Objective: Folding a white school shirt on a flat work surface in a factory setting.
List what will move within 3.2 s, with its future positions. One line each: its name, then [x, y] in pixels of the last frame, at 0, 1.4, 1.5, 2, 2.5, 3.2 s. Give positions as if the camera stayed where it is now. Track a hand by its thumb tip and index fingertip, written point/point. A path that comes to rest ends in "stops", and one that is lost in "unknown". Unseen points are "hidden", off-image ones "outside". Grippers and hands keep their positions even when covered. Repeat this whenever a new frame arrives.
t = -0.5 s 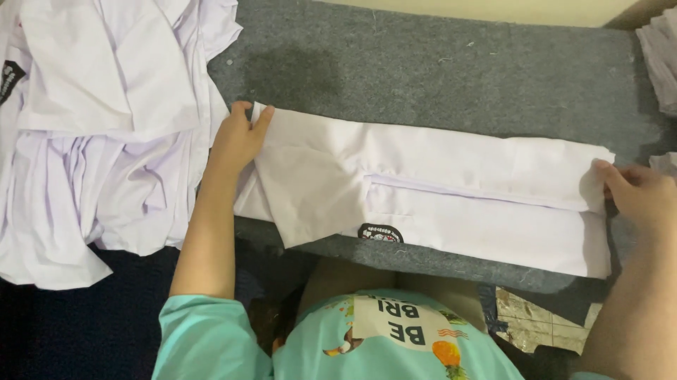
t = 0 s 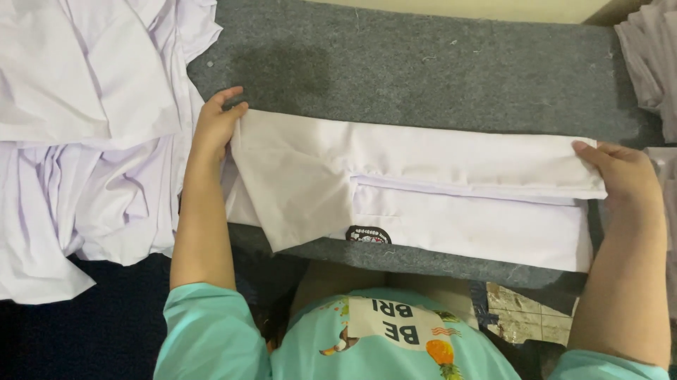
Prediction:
left hand: [246, 105]/[243, 89] [243, 120]/[249, 115] [252, 120]/[251, 111] [254, 124]/[248, 110] [232, 121]/[231, 111] [246, 118]/[242, 104]
right hand: [577, 148]/[589, 165] [580, 166]/[586, 173] [578, 164]/[589, 177] [576, 177]/[607, 156] [531, 173]/[569, 153] [324, 238]/[306, 216]

